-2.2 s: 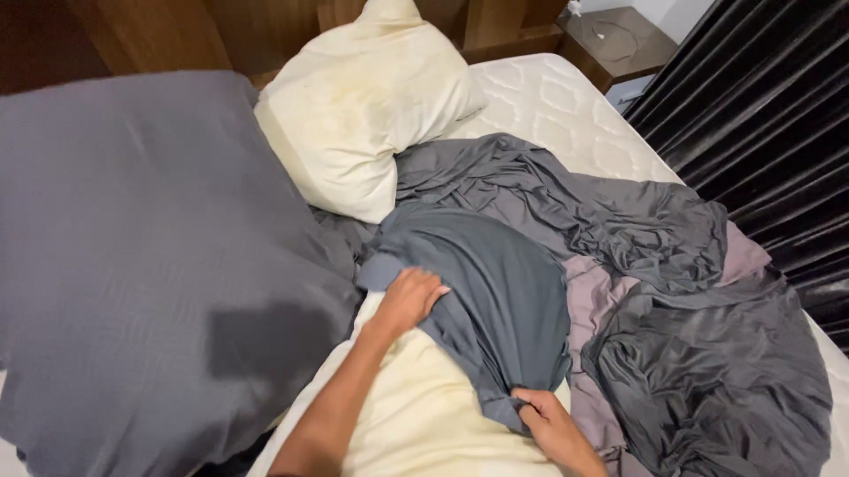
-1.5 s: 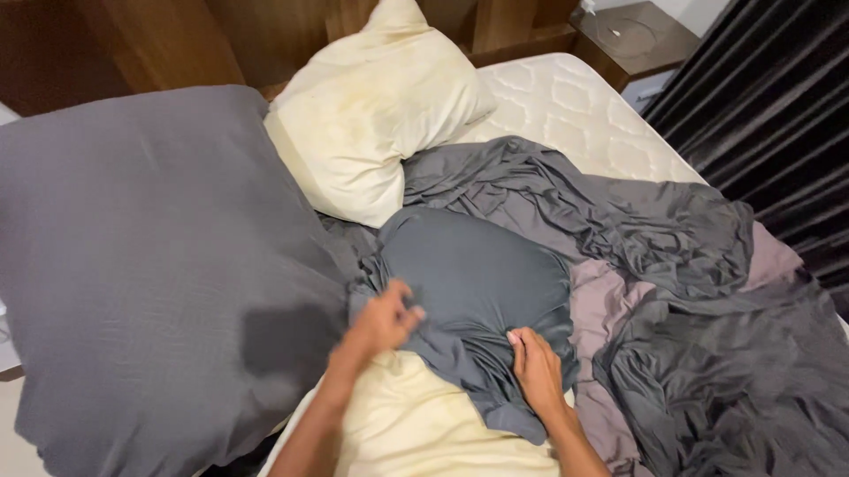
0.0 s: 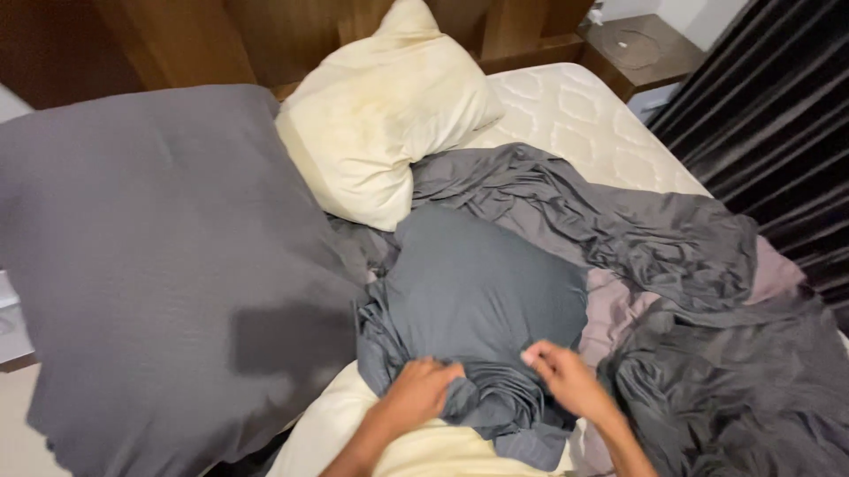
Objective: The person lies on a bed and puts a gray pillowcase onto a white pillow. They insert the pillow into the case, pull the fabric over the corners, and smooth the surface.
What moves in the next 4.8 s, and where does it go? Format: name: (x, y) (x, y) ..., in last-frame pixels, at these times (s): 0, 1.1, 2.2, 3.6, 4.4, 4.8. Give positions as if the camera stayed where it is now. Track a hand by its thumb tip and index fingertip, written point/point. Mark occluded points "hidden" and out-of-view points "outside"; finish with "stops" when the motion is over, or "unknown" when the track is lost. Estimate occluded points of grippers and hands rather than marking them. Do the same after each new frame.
blue-gray pillowcase: (475, 318) (494, 317) (491, 326) (493, 323) (478, 329) (489, 328)
cream-white pillow: (424, 450) (408, 463) (441, 453) (443, 457) (437, 448) (435, 460)
left hand: (446, 385)/(461, 371) (473, 366)/(471, 355) (511, 336)/(503, 311) (510, 360)/(498, 356) (502, 354)/(499, 334) (496, 379)/(484, 376)
right hand: (524, 362)/(527, 367) (511, 388)/(516, 391) (499, 365)/(504, 366) (550, 384)/(548, 386) (522, 378)/(524, 372) (524, 390)/(529, 395)

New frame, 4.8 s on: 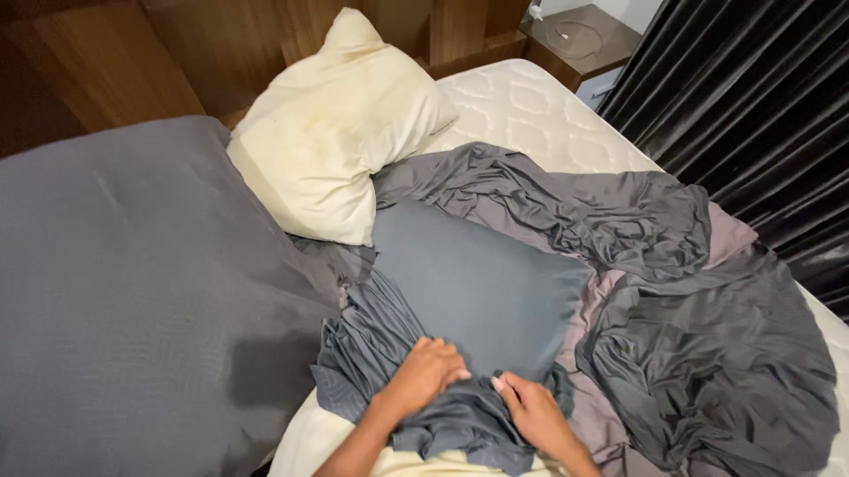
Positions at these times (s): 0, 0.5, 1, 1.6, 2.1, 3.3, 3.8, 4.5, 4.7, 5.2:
blue-gray pillowcase: (458, 325) (452, 321) (452, 330) (464, 321) (451, 280) (472, 315) (464, 312) (475, 325) (473, 327) (476, 333)
cream-white pillow: (418, 464) (431, 458) (428, 467) (444, 455) (482, 415) (480, 476) outside outside stops
left hand: (467, 374)/(456, 373) (459, 357)/(450, 356) (425, 343)/(416, 318) (396, 341)/(398, 339) (436, 337)/(434, 333) (422, 368)/(409, 382) (531, 412)/(522, 380) (508, 434)/(487, 439) (508, 433)/(488, 436) (516, 439)/(495, 440)
right hand: (501, 380)/(506, 385) (544, 346)/(554, 353) (560, 388)/(569, 394) (546, 264)/(568, 267) (517, 284)/(520, 266) (558, 427)/(564, 391) (596, 392)/(587, 363) (597, 342)/(595, 341) (599, 362)/(599, 362) (622, 358)/(635, 353)

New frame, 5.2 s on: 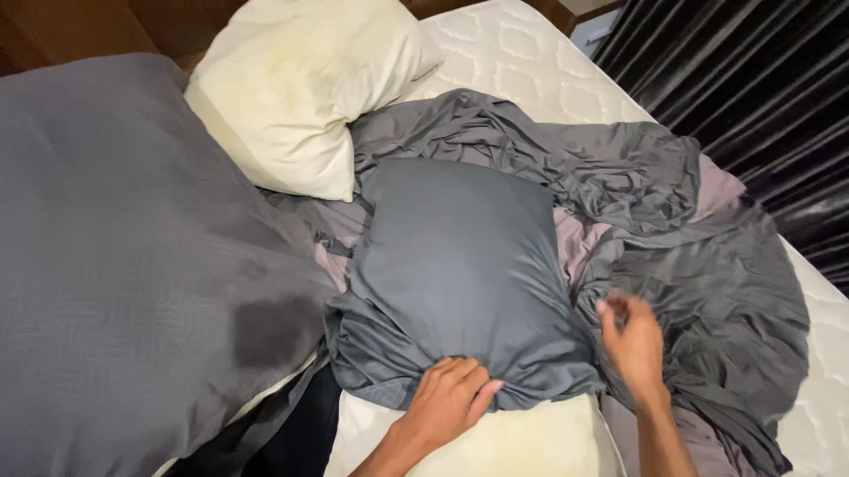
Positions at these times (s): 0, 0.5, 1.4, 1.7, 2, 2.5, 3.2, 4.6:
blue-gray pillowcase: (458, 285) (459, 286) (476, 255) (471, 300) (453, 262) (446, 135) (438, 200) (434, 271)
cream-white pillow: (511, 444) (443, 442) (458, 436) (444, 428) (400, 405) (426, 321) (432, 353) (462, 408)
left hand: (495, 385)/(475, 387) (398, 274)/(381, 248) (463, 323)/(454, 308) (438, 314)/(427, 294) (384, 254)/(392, 222) (395, 228)/(391, 214) (451, 294)/(451, 273) (424, 395)/(420, 362)
right hand: (601, 308)/(613, 303) (501, 306)/(512, 279) (436, 284)/(477, 279) (425, 271)/(447, 262) (465, 190)/(474, 209) (534, 236)/(521, 241) (482, 257)/(484, 240) (517, 251)/(532, 253)

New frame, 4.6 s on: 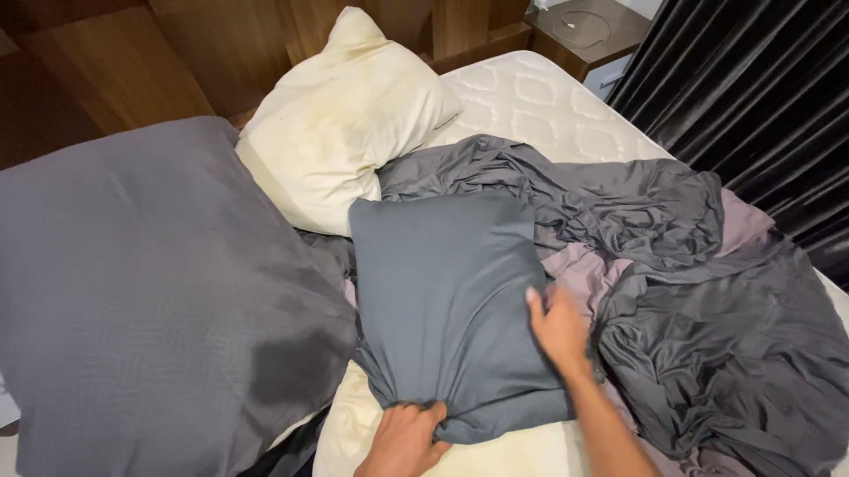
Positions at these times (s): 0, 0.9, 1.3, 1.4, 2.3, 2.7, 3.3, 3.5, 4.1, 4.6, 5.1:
cream-white pillow: (484, 458) (473, 453) (468, 454) (469, 451) (469, 453) (464, 455) (463, 460) (464, 463) (456, 472) (464, 466) (439, 474)
left hand: (445, 444)/(441, 408) (459, 331)/(459, 328) (455, 345)/(451, 346) (453, 343)/(448, 343) (455, 342)/(452, 340) (442, 335)/(441, 330) (441, 335)/(440, 333) (448, 343)/(443, 329) (449, 351)/(444, 348) (447, 354)/(443, 351) (458, 385)/(456, 388)
right hand: (536, 295)/(551, 297) (548, 350)/(554, 360) (549, 344)/(555, 355) (544, 352)/(550, 362) (502, 324)/(522, 300) (507, 323)/(523, 306) (506, 339)/(511, 338) (506, 341)/(512, 341) (499, 360)/(503, 344) (512, 360)/(514, 363) (527, 291)/(529, 282)

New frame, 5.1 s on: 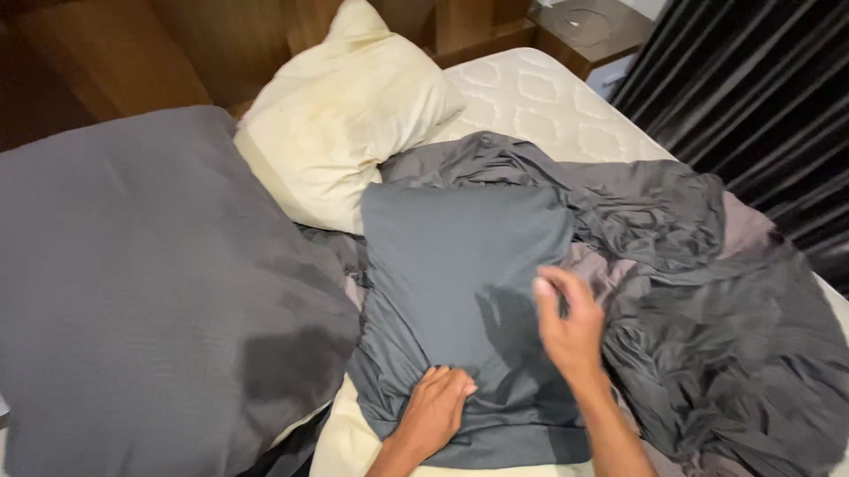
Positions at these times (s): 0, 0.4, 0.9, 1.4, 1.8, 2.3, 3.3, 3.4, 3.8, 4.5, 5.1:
blue-gray pillowcase: (467, 321) (462, 317) (467, 321) (491, 320) (507, 284) (496, 307) (430, 289) (446, 322) (459, 316) (467, 302) (468, 344)
cream-white pillow: (444, 472) (464, 462) (458, 465) (424, 459) (440, 460) (421, 425) (530, 408) (559, 435) (526, 448) (498, 445) hidden
left hand: (465, 382)/(463, 385) (466, 373)/(458, 370) (408, 315)/(381, 297) (473, 377)/(456, 308) (517, 410)/(506, 353) (443, 360)/(444, 296) (539, 337)/(525, 325) (541, 352)/(527, 337) (507, 404)/(496, 361) (473, 361)/(460, 361) outside/(474, 468)
right hand: (536, 289)/(539, 280) (501, 329)/(507, 303) (511, 342)/(524, 316) (524, 308)/(536, 302) (471, 317)/(497, 311) (469, 250)/(493, 261) (550, 287)/(555, 286) (539, 298)/(545, 284) (523, 326)/(533, 301) (538, 397)/(523, 369) outside/(616, 457)

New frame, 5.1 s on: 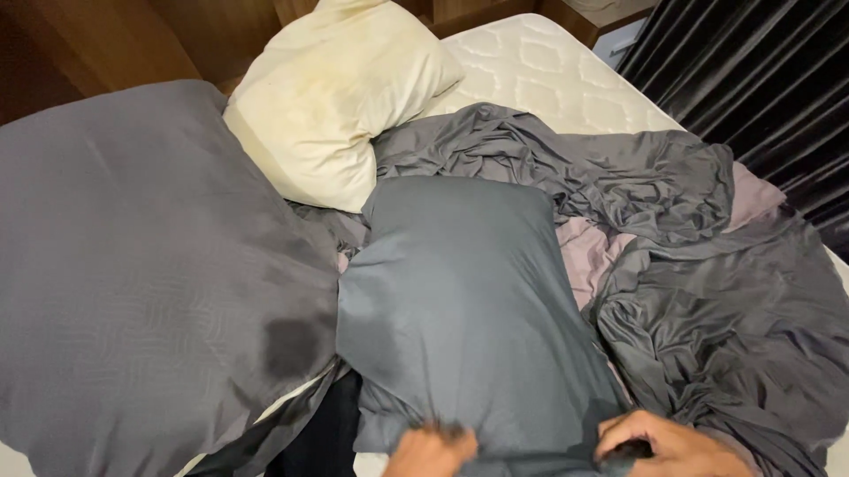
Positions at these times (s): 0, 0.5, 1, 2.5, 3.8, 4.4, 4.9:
left hand: outside/(465, 446) (482, 426)/(473, 396) (456, 350)/(439, 347) (499, 402)/(487, 393) (456, 396)/(450, 391) (439, 355)/(432, 344) (491, 296)/(478, 261)
right hand: (627, 466)/(607, 437) (533, 306)/(537, 286) (537, 325)/(547, 321) (555, 323)/(558, 330) (491, 304)/(499, 300) (501, 335)/(503, 330) (506, 336)/(510, 336)

